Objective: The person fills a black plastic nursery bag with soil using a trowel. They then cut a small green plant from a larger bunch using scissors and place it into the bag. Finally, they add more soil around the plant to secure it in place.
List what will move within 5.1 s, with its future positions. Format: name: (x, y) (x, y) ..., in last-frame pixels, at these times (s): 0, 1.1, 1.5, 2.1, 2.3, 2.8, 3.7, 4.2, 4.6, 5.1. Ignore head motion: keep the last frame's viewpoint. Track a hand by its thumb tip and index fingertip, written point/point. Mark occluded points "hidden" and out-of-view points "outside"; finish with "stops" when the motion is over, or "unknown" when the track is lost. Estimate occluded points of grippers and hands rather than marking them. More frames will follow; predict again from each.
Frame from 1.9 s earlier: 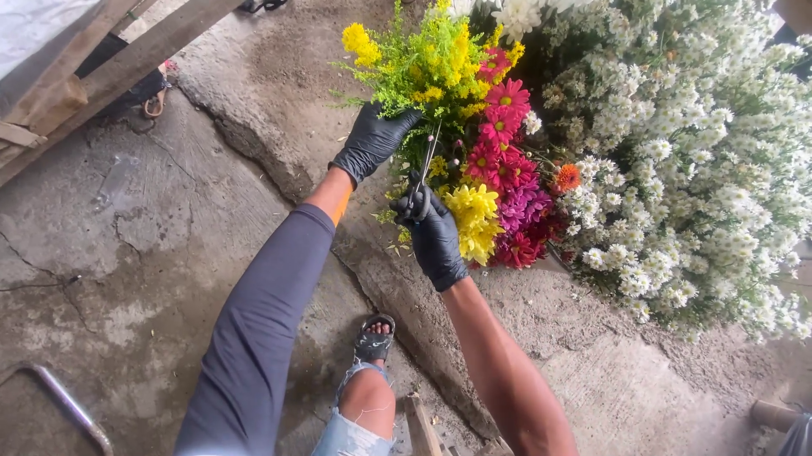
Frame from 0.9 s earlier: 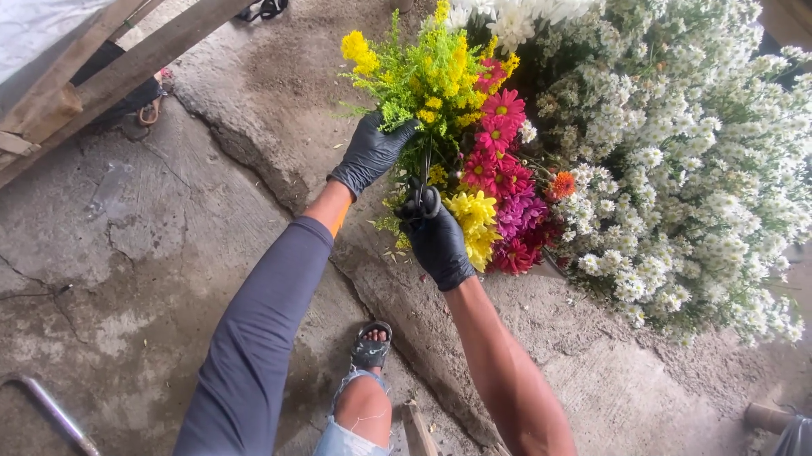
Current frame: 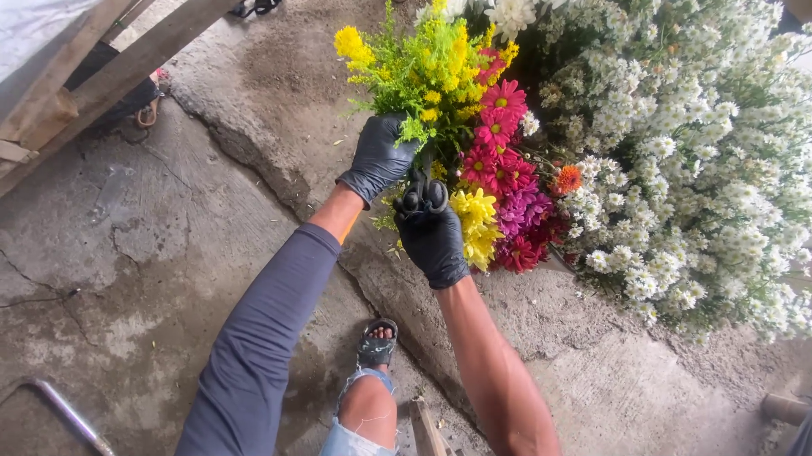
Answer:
metal scissors with dark handles: (422, 182) (422, 184) (425, 199) (491, 396) outside outside outside outside outside outside
small green plant sprig: (412, 129) (431, 117) (399, 89) (537, 285) (575, 371) outside outside outside outside outside
left hand: (430, 141)/(420, 117) (439, 128)/(429, 119) (427, 104)/(415, 117) (528, 304)/(547, 277) (595, 436)/(600, 420) outside outside outside outside outside
right hand: (435, 180)/(422, 183) (433, 186)/(426, 184) (435, 209)/(413, 202) (467, 417)/(487, 391) outside outside outside outside outside outside

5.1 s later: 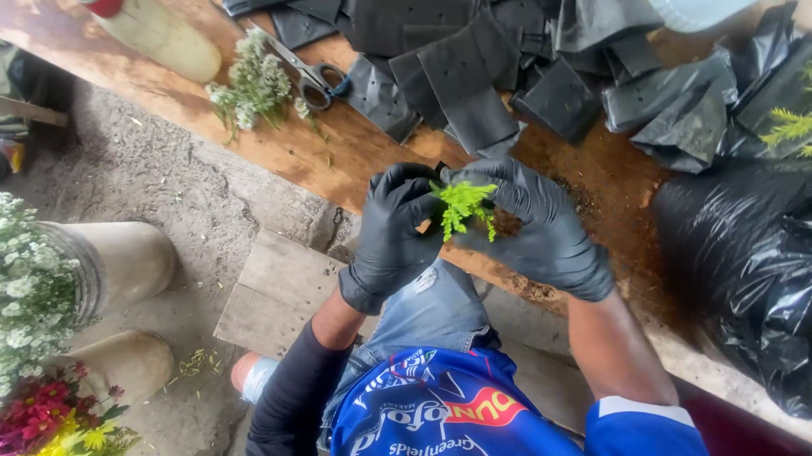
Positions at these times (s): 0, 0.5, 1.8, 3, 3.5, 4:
small green plant sprig: (463, 204) (484, 195) (460, 195) (459, 198) stops
left hand: (441, 205)/(441, 212) (401, 207)/(421, 166) (465, 228)/(413, 152) (469, 223)/(417, 152) (475, 223)/(411, 155) (467, 219)/(414, 156)
right hand: (464, 247)/(462, 169) (470, 196)/(472, 176) (453, 207)/(466, 182) (449, 210)/(453, 173) (488, 231)/(497, 173) (466, 222)/(488, 176)

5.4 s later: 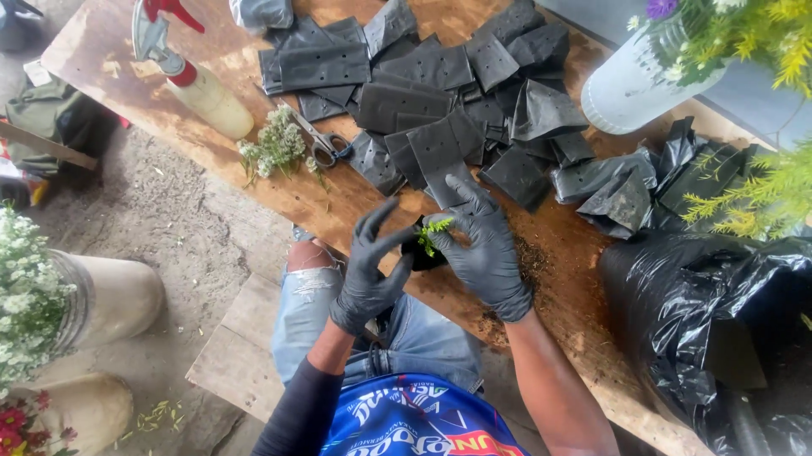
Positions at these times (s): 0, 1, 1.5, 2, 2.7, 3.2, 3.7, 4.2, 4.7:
metal garden trowel: hidden (743, 360) (743, 339) (798, 374) (502, 295) (477, 272) (450, 269) (454, 266) (496, 275)
left hand: (410, 247)/(415, 221) (434, 244)/(435, 234) (436, 244)/(443, 228) (433, 239)/(436, 236) (426, 232)/(435, 229) (426, 231)/(435, 230) (428, 232)/(436, 234) (427, 232)/(438, 231) (383, 255)/(406, 209)
right hand: (414, 231)/(414, 210) (750, 407)/(777, 370) (765, 362)/(739, 365) outside (529, 334)/(526, 299) (507, 293)/(505, 288) (476, 287)/(489, 293) (484, 284)/(497, 292) (547, 311)/(553, 311)

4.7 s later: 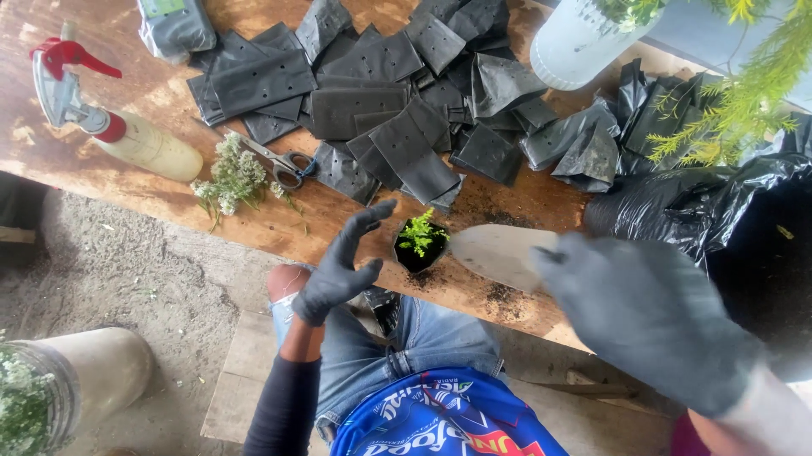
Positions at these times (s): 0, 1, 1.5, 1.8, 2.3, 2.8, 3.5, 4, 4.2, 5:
small green plant sprig: (420, 233) (420, 233) (438, 250) (443, 233) (451, 221) (450, 224) (443, 225) (439, 226) (437, 225) (433, 229)
metal garden trowel: (500, 255) (488, 257) (696, 275) outside (733, 275) (780, 282) (677, 283) (505, 272) (496, 266) (487, 264)
left hand: (380, 262)/(393, 210) (414, 279)/(397, 215) (434, 266)/(439, 240) (443, 241)/(440, 239) (455, 234)/(437, 240) (450, 234)/(433, 245) (447, 235)/(447, 232) (438, 234)/(448, 223) (446, 234)/(444, 226) (436, 238)/(437, 231)
right hand: (559, 278)/(564, 277) (515, 282)/(511, 271) (747, 345)/(738, 316) outside (763, 292)/(745, 296) (794, 331)/(799, 309) (721, 336)/(717, 307) (541, 298)/(530, 275) (533, 284)/(519, 269) (518, 270)/(526, 270)

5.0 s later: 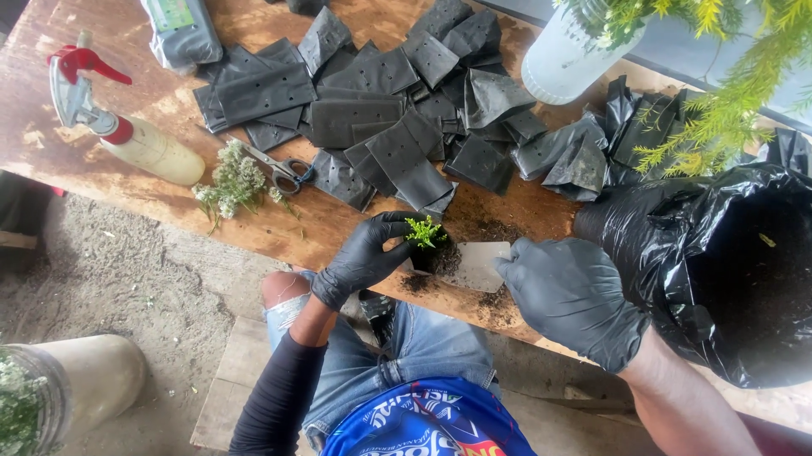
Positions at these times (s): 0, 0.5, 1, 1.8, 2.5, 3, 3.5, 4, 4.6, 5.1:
metal garden trowel: (473, 265) (469, 265) (472, 252) (449, 268) (462, 244) (465, 246) (467, 240) (465, 228) (510, 228) outside
left hand: (425, 240)/(426, 233) (413, 242)/(429, 229) (412, 243)/(431, 222) (400, 271)/(414, 262) (394, 271)/(401, 261) (405, 261)/(395, 250) (397, 223)/(403, 217) (412, 250)/(426, 233) (430, 248)/(427, 222) (433, 247)/(426, 198)
right hand: (502, 270)/(511, 271) (498, 272)/(517, 278) (512, 261)/(521, 269) (480, 280)/(499, 292) (502, 259)/(515, 266) (517, 257)/(519, 266) (525, 256)/(524, 259) (526, 252)/(520, 249) (581, 244)/(562, 251) outside

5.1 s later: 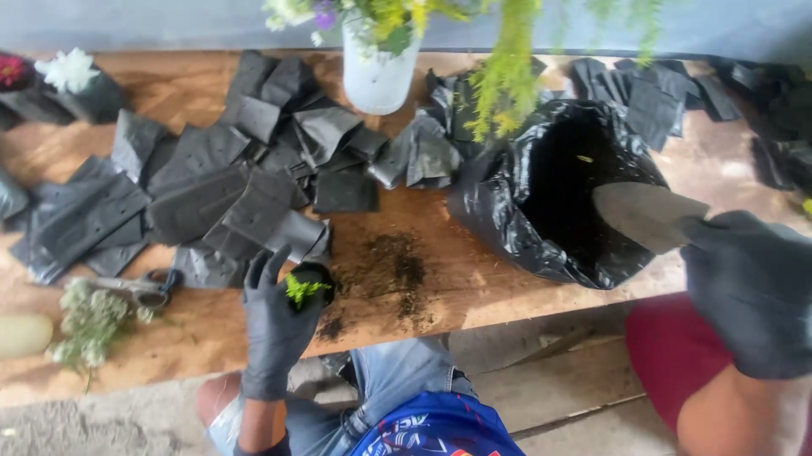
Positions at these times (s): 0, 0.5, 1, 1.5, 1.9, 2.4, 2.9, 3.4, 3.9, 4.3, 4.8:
small green plant sprig: (303, 289) (297, 300) (292, 306) (288, 306) (287, 307) (285, 303) (295, 291) (304, 289) (298, 281) stops
metal garden trowel: (647, 215) (549, 201) (576, 210) (370, 271) (337, 267) (330, 263) (324, 267) (335, 289) (326, 293) (332, 278) hidden
left hand: (320, 291)/(292, 250) (317, 300)/(319, 286) (312, 302)/(316, 290) (303, 300)/(309, 292) (302, 298)/(305, 290) (301, 296)/(303, 287) (281, 303)/(264, 272) (283, 293)/(273, 280) (286, 290)/(286, 285) stops
right hand: (720, 217)/(736, 218) (571, 216)/(564, 209) (608, 253)/(607, 243) (410, 281)/(396, 268) (380, 267)/(368, 258) (391, 260)/(383, 261) (377, 265)/(378, 276) (374, 283)/(389, 289) (366, 294)/(384, 292) (377, 280)/(390, 282) unknown

